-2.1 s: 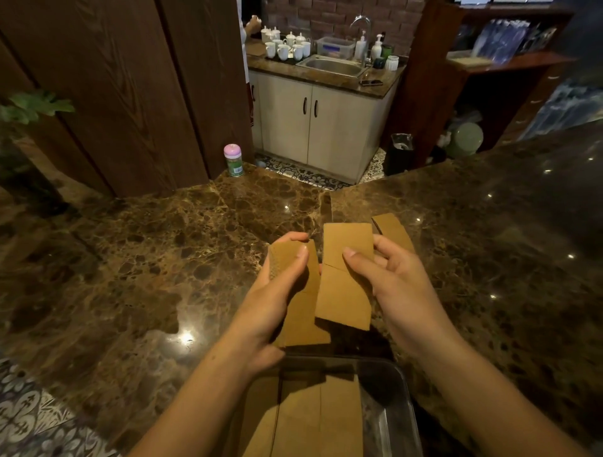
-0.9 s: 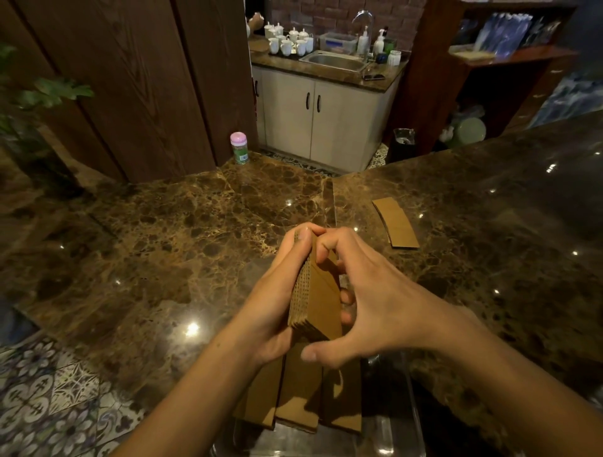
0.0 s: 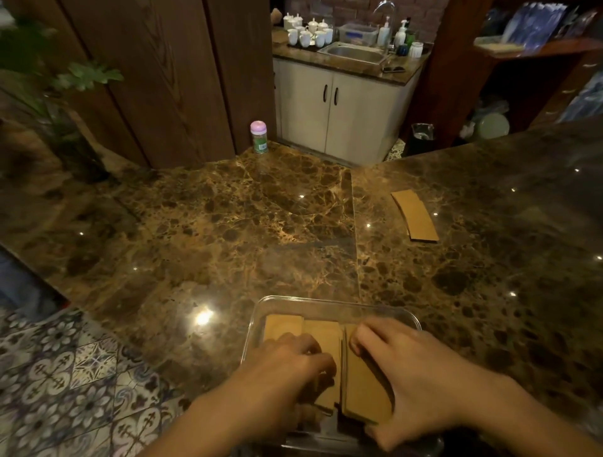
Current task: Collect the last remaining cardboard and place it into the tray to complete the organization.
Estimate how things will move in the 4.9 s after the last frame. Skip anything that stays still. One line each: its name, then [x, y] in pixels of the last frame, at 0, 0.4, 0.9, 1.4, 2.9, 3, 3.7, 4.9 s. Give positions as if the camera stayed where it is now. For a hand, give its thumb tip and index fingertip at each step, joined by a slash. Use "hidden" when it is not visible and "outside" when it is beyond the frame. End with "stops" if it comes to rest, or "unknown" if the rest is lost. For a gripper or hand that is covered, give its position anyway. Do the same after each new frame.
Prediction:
thick stack of cardboard sleeves: [366, 375] [359, 371] [358, 367] [355, 359] [355, 354] [356, 356] [357, 358] [355, 349]
left hand: [321, 414]/[336, 371] [311, 394]/[326, 373] [313, 392]/[326, 373] [315, 385]/[325, 367] [314, 394]/[329, 341] [311, 395]/[324, 344] [315, 428]/[323, 375] [355, 267]/[352, 255]
right hand: [367, 444]/[342, 351] [358, 421]/[341, 337] [354, 422]/[341, 346] [353, 403]/[339, 340] [344, 394]/[334, 330] [349, 395]/[337, 331] [358, 401]/[345, 331] [390, 210]/[424, 202]

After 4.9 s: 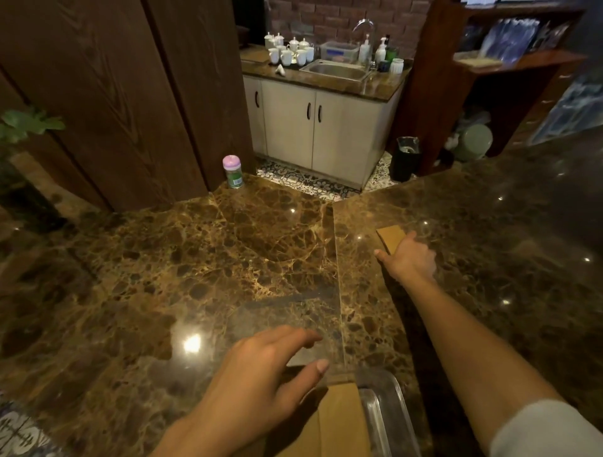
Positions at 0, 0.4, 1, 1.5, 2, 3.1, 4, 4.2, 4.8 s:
thin stack of cardboard sleeves: [397, 247] [398, 261] [346, 271] [340, 270] [340, 298] [334, 328] outside outside outside
left hand: [331, 364]/[329, 340] [351, 314]/[352, 308] [345, 236]/[342, 248] [351, 257]/[343, 246] [352, 290]/[351, 270] [346, 274]/[355, 259] [207, 436]/[213, 396] outside outside
right hand: [376, 252]/[413, 241] [382, 261]/[412, 250] [332, 252]/[343, 257] [359, 352]/[343, 256] [344, 375]/[338, 288] [341, 401]/[335, 319] outside outside/[244, 443] outside/[248, 420]

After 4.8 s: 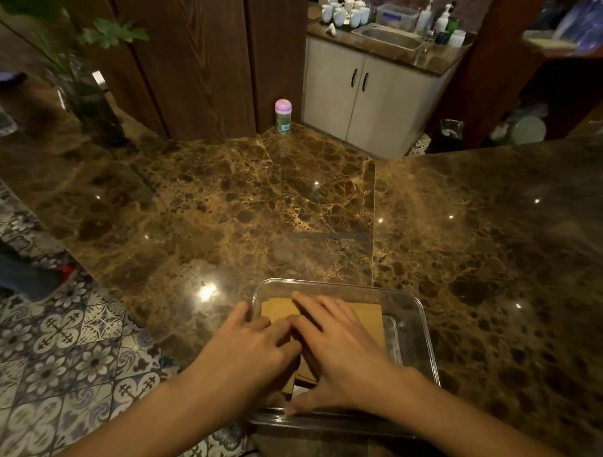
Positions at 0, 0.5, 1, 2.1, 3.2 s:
thin stack of cardboard sleeves: [300, 344] [318, 344] [332, 339] stops
left hand: [266, 412]/[274, 362] [295, 370]/[305, 333] [305, 383]/[311, 324] [319, 399]/[332, 363] [349, 348]/[332, 320]
right hand: [283, 408]/[288, 314] [309, 390]/[301, 326] [348, 384]/[354, 310] [369, 395]/[360, 327] [346, 365]/[363, 305]

